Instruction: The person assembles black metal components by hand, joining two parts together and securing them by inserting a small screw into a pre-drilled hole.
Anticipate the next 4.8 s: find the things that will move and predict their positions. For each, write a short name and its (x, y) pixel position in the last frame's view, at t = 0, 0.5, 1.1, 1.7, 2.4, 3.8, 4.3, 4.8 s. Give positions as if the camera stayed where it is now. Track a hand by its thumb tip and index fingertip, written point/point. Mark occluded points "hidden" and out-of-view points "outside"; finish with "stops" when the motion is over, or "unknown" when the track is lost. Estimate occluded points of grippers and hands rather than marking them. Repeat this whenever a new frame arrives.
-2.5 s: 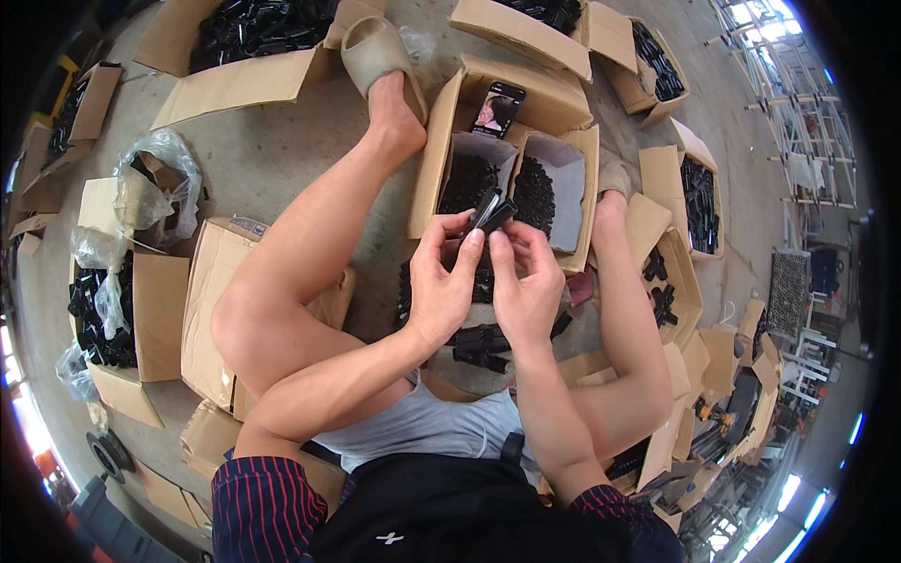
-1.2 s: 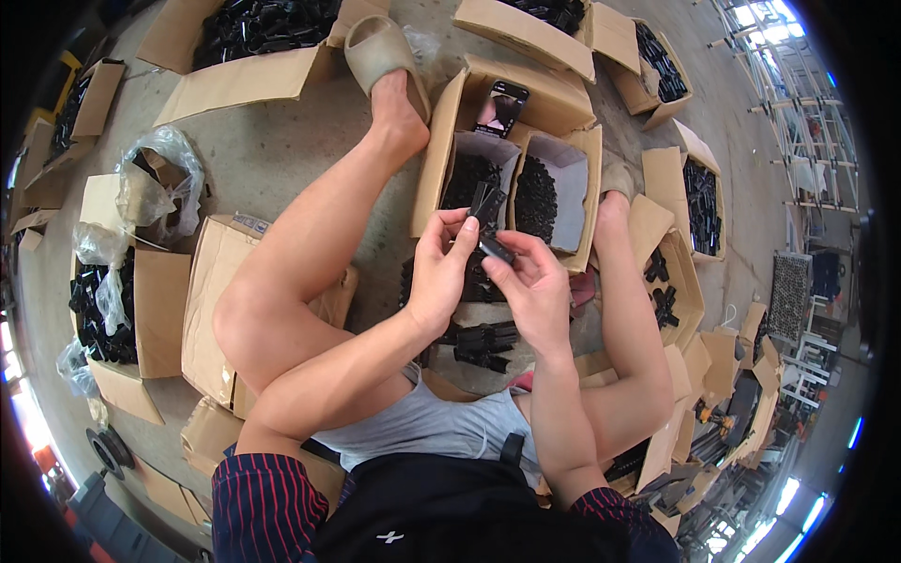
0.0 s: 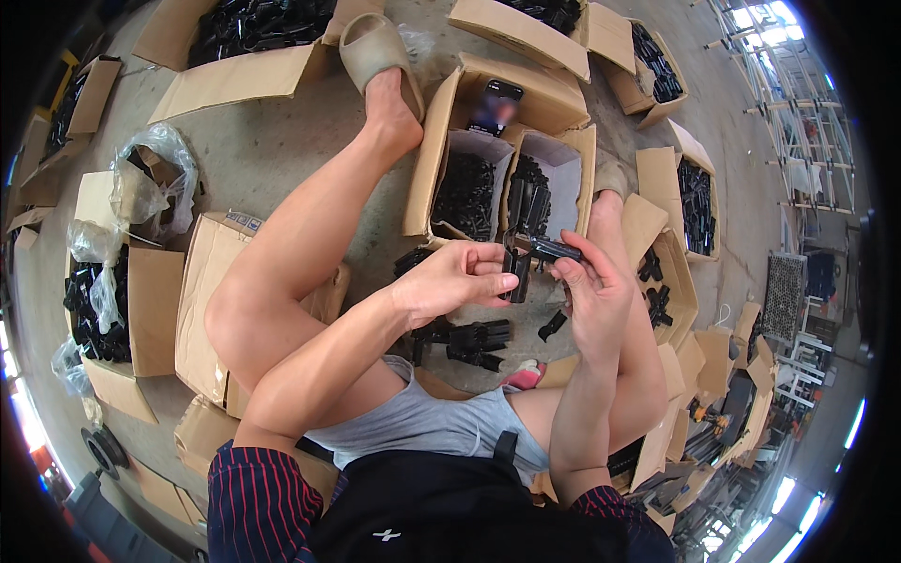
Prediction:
black metal three-way connector: (525, 245) (523, 244) (524, 243) (393, 124) (443, 180) (447, 223) (450, 225) (456, 222)
small screw: hidden hidden hidden hidden (494, 205) (450, 214) (453, 216) hidden
left hand: (516, 283)/(527, 272) (512, 284)/(517, 271) (510, 283)/(512, 263) (363, 165)/(359, 131) (396, 214)/(398, 184) (423, 243)/(434, 224) (429, 243)/(437, 219) (430, 240)/(438, 215)
right hand: (557, 262)/(562, 235) (544, 260)/(558, 233) (548, 255)/(559, 228) (462, 188)/(460, 182) (505, 199)/(501, 192) (458, 237)/(454, 226) (459, 243)/(455, 227) (464, 233)/(460, 222)

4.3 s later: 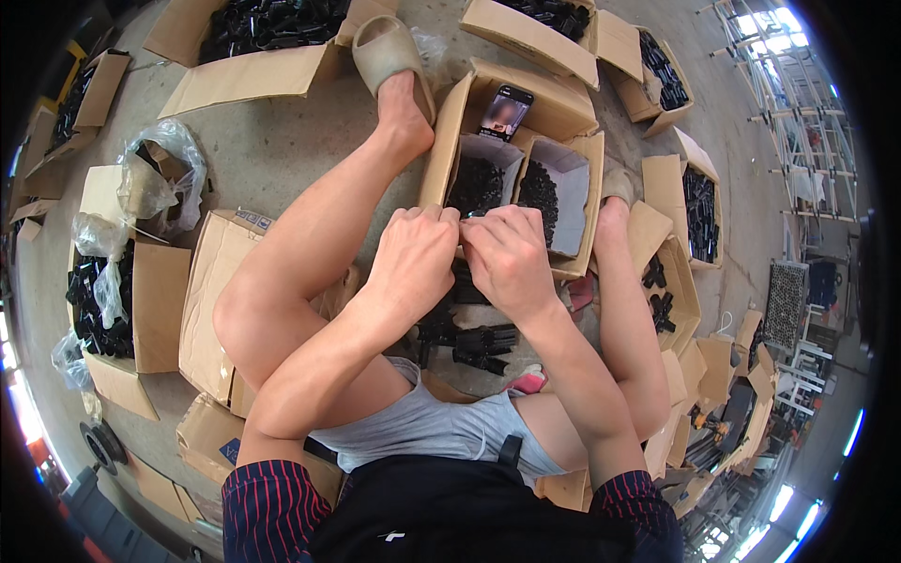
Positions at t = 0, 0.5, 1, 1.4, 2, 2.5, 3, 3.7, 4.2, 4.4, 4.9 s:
black metal three-way connector: (462, 228) (468, 226) (485, 179) (496, 169) (491, 183) (485, 186) (488, 188) stops
left hand: (441, 246)/(449, 223) (442, 243)/(450, 219) (472, 204)/(484, 211) (479, 198)/(501, 202) (490, 219)/(505, 211) (491, 223)/(503, 212) (492, 226)/(497, 218) stops
right hand: (471, 246)/(467, 231) (477, 237)/(473, 226) (543, 209)/(542, 205) (529, 207)/(527, 200) (516, 208)/(514, 198) (509, 209)/(511, 203) (508, 208)/(506, 214) stops

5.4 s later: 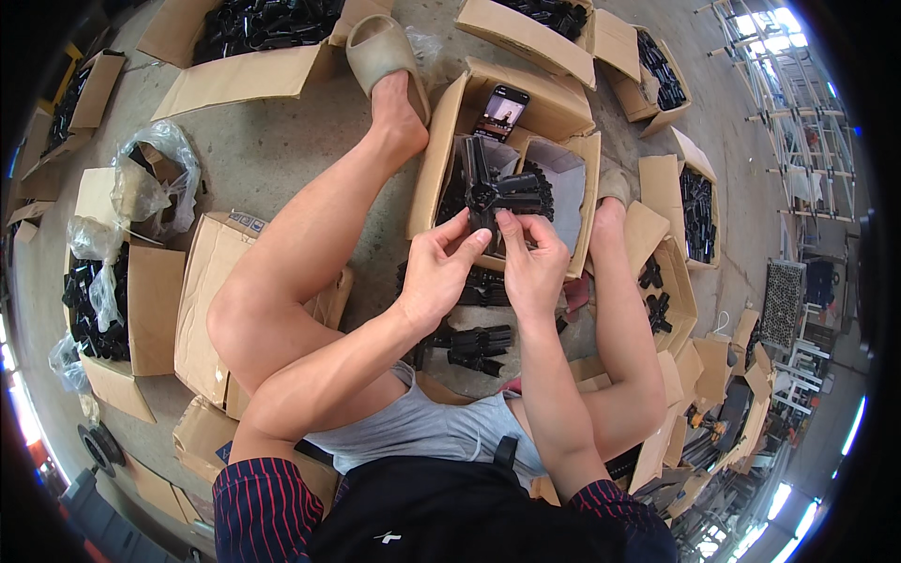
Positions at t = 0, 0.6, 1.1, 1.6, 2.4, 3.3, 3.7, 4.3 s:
black metal three-way connector: (486, 194) (490, 197) (489, 198) (489, 199) (490, 199) (500, 228) (683, 290) hidden
left hand: (488, 233)/(490, 221) (489, 235)/(494, 221) (490, 238)/(494, 224) (489, 238)/(492, 224) (489, 236)/(494, 226) (510, 277)/(517, 263) (502, 301)/(502, 290) (471, 218)/(480, 226)
right hand: (502, 215)/(505, 220) (504, 219)/(505, 221) (504, 219)/(503, 223) (506, 218)/(504, 222) (502, 217)/(505, 224) (542, 241)/(544, 233) (707, 288)/(709, 291) (666, 283)/(649, 298)

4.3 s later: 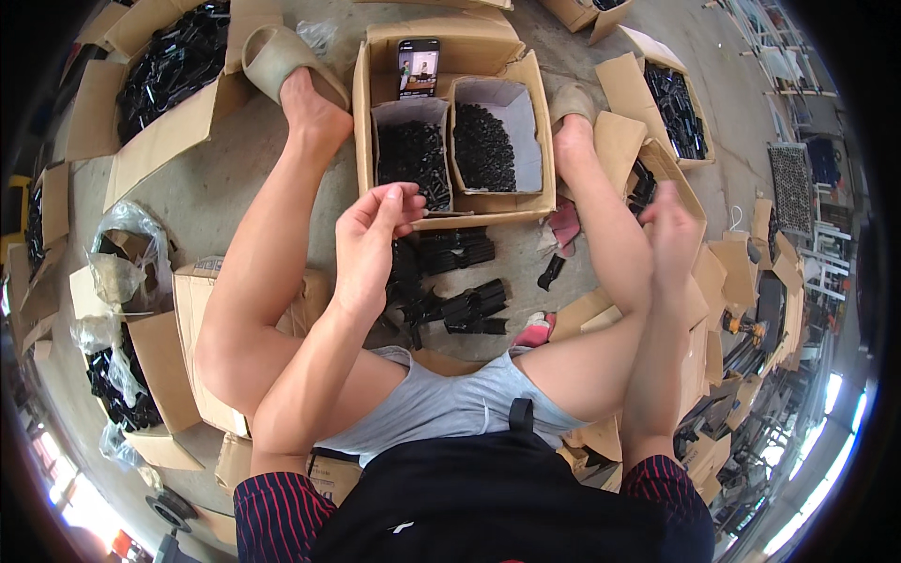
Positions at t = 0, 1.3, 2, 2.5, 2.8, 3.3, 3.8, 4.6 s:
black metal angled bracket: hidden (420, 318) (439, 307) (483, 286) (635, 235) (662, 237) (663, 253) (560, 237)
left hand: (398, 189)/(415, 193) (416, 193)/(426, 204) (437, 228)/(429, 233) (460, 245)/(464, 270) (464, 285)/(457, 268) (477, 253)/(477, 229) (471, 246)/(470, 233) (508, 241)/(523, 227)
right hand: (650, 191)/(637, 212) (425, 331)/(412, 319) (460, 308)/(452, 297) (503, 274)/(492, 261) (631, 234)/(631, 216) (685, 239)/(662, 222) (683, 253)/(667, 235) (564, 232)/(561, 223)

